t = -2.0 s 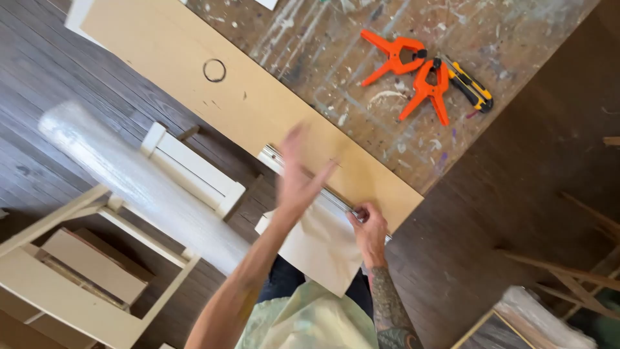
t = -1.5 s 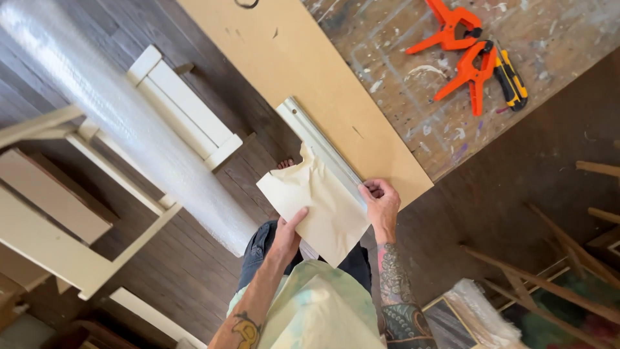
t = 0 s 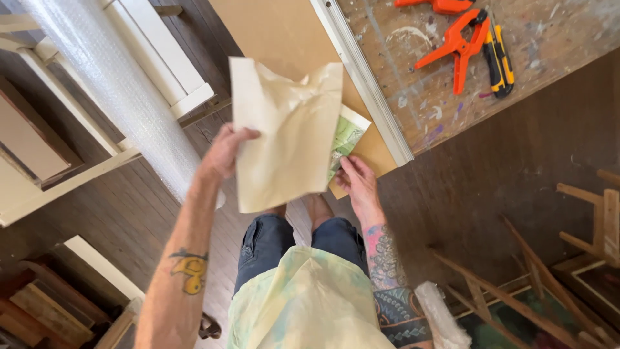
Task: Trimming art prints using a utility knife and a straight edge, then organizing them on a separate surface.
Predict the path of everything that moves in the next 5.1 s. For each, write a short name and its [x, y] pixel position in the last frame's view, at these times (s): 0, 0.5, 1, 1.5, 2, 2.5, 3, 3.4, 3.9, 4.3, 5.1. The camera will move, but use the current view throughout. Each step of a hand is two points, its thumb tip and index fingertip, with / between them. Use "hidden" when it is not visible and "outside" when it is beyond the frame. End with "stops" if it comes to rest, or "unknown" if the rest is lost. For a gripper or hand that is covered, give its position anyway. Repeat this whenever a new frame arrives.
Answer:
cream paper sheet: [284, 134] [251, 185] [272, 173] [281, 157] [290, 153] [284, 145] [288, 147] stops
green art print with white border: [347, 138] [334, 140] [344, 122] [344, 122] [344, 122] [354, 117] stops
metal straight edge: [362, 81] [362, 81] [362, 81] [362, 81] [362, 81] [362, 81] [362, 81] [363, 108] [345, 122] [353, 119] [356, 118]
left hand: [256, 133]/[248, 126] [225, 186]/[225, 179] [260, 168]/[253, 175] [269, 144]/[259, 150] [256, 135]/[248, 115] [344, 148]/[338, 118] [353, 148]/[341, 115] [354, 149]/[337, 115] [355, 150]/[333, 119] [346, 149]/[332, 128] [333, 147]/[337, 118]
right hand: [341, 159]/[340, 158] [341, 167]/[342, 166] [315, 154]/[333, 135] [334, 147]/[340, 140] [346, 148]/[348, 146] [350, 150]/[357, 146] [374, 148]/[388, 132] [386, 147]/[401, 131] [376, 168]/[377, 155] [372, 163]/[372, 152] [366, 163]/[364, 152]

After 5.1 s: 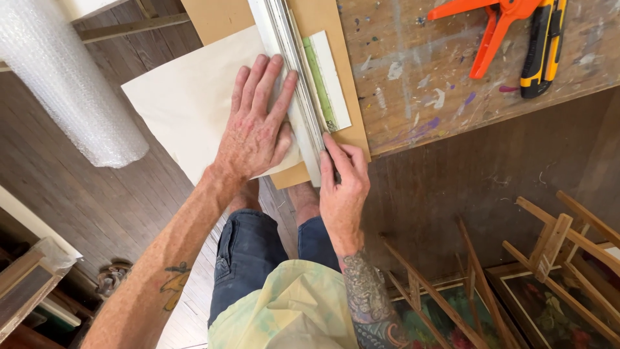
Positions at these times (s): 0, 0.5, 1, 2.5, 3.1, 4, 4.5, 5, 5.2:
cream paper sheet: [213, 107] [213, 107] [213, 107] [213, 107] [213, 107] [217, 103] [199, 107] [161, 120] [157, 121]
green art print with white border: [325, 82] [325, 82] [325, 82] [325, 82] [325, 82] [325, 82] [311, 86] [269, 100] [270, 99]
metal straight edge: [295, 82] [297, 80] [294, 78] [305, 75] [307, 72] [306, 73] [273, 73] [201, 81] [194, 82]
left hand: [281, 120]/[294, 74] [317, 140]/[299, 76] [313, 130]/[304, 77] [320, 131]/[304, 71] [321, 132]/[304, 70] [322, 132]/[305, 69] [301, 137]/[286, 75] [260, 149]/[243, 89] [258, 148]/[243, 88]
right hand: [324, 154]/[325, 136] [328, 151]/[336, 136] [333, 150]/[335, 138] [335, 147]/[338, 135] [337, 147]/[339, 133] [334, 141]/[354, 109] [311, 141]/[324, 112] [269, 149]/[282, 124] [267, 150]/[281, 124]

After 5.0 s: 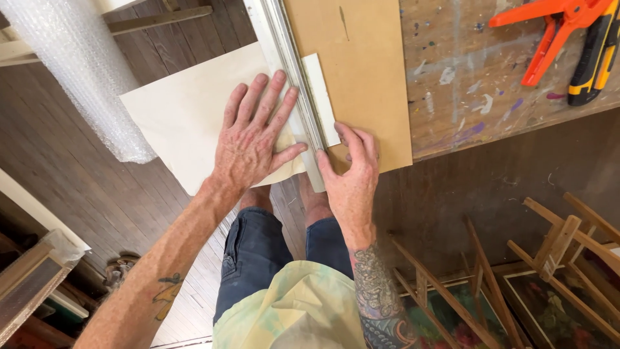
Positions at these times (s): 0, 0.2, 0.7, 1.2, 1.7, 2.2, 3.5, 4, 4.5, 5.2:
left hand: [309, 149]/[296, 89] [309, 149]/[296, 88] [312, 148]/[297, 84] [312, 147]/[296, 85] [313, 148]/[297, 86] [319, 153]/[301, 86] [324, 155]/[302, 85] stops
right hand: [319, 150]/[334, 125] [317, 151]/[332, 124] [319, 150]/[334, 121] [319, 150]/[333, 122] [318, 150]/[332, 126] [319, 148]/[324, 135] [332, 147]/[329, 130] [335, 142]/[333, 130] [336, 140]/[333, 130] [329, 147]/[331, 132]

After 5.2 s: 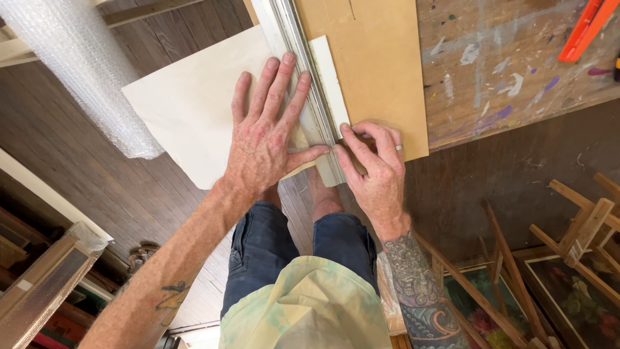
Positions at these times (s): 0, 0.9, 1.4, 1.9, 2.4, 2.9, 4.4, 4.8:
metal straight edge: [302, 78] [301, 77] [301, 77] [301, 76] [300, 77] [298, 76] [278, 28] [278, 28]
orange spring clamp: [586, 27] [586, 27] [586, 27] [586, 27] [586, 27] [586, 27] [370, 281] [274, 307]
left hand: [334, 152]/[309, 77] [337, 151]/[307, 74] [337, 150]/[308, 73] [337, 151]/[307, 73] [335, 151]/[305, 71] [327, 151]/[302, 61] [326, 144]/[295, 58] [323, 140]/[291, 60]
right hand: [338, 142]/[340, 126] [331, 160]/[340, 128] [331, 161]/[340, 128] [332, 160]/[341, 128] [331, 160]/[339, 128] [330, 160]/[339, 128] [345, 288]/[354, 268] [255, 304]/[268, 296]

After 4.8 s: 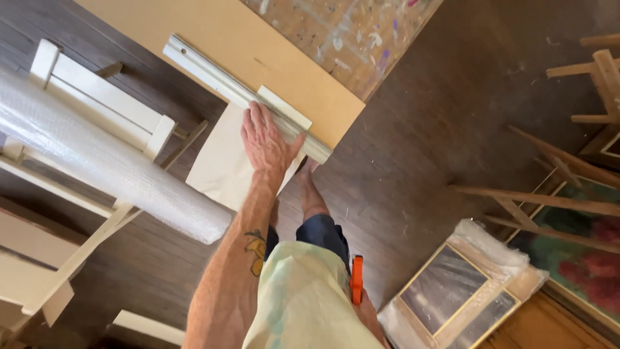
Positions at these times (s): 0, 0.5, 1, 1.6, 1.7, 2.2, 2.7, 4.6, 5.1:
orange spring clamp: [356, 278] [342, 239] [310, 163] [306, 157] [306, 156] [303, 152] [306, 145] [298, 142] [298, 142]
orange spring clamp: hidden hidden hidden hidden hidden hidden hidden outside [218, 123]
left hand: [304, 134]/[260, 104] [297, 133]/[259, 104] [300, 135]/[264, 101] [300, 134]/[266, 102] [296, 131]/[266, 104] [291, 126]/[266, 103] [291, 126]/[266, 104] [208, 47]/[204, 18] [202, 141]/[195, 131]
right hand: [345, 290]/[356, 286] [334, 257]/[339, 246] [300, 177]/[303, 159] [297, 176]/[302, 164] [296, 176]/[302, 165] [294, 172]/[300, 161] [296, 180]/[307, 160] [292, 143]/[286, 128] [291, 140]/[283, 126]

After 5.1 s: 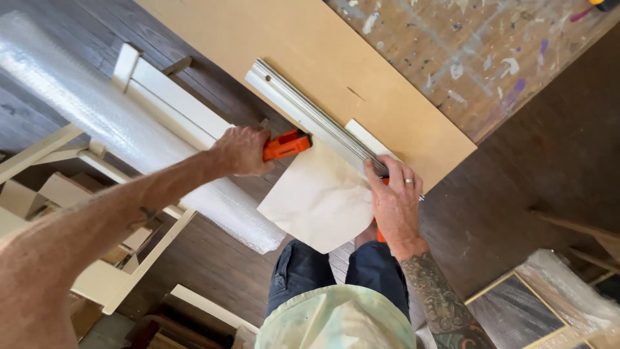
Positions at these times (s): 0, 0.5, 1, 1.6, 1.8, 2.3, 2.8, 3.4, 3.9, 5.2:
orange spring clamp: [287, 145] [314, 149] [318, 151] [313, 149] stops
yellow and black utility knife: [605, 4] [605, 4] [605, 4] [605, 4] [605, 4] [580, 20] [450, 227] [440, 225] [431, 221] [432, 177]
left hand: [268, 165]/[261, 153] [294, 164]/[284, 154] [300, 164]/[291, 158] [371, 191]/[372, 159] [384, 182]/[372, 154] [376, 169]/[368, 155] [361, 163]/[352, 142] [363, 163]/[351, 142] [368, 168]/[352, 145] [377, 166]/[358, 144]
right hand: [371, 179]/[364, 163] [374, 180]/[367, 163] [375, 181]/[368, 165] [378, 186]/[373, 163] [420, 140]/[419, 119] [556, 35]/[573, 1] [446, 209]/[439, 179] [437, 211]/[429, 181] [434, 213]/[426, 182] [436, 167]/[429, 131]

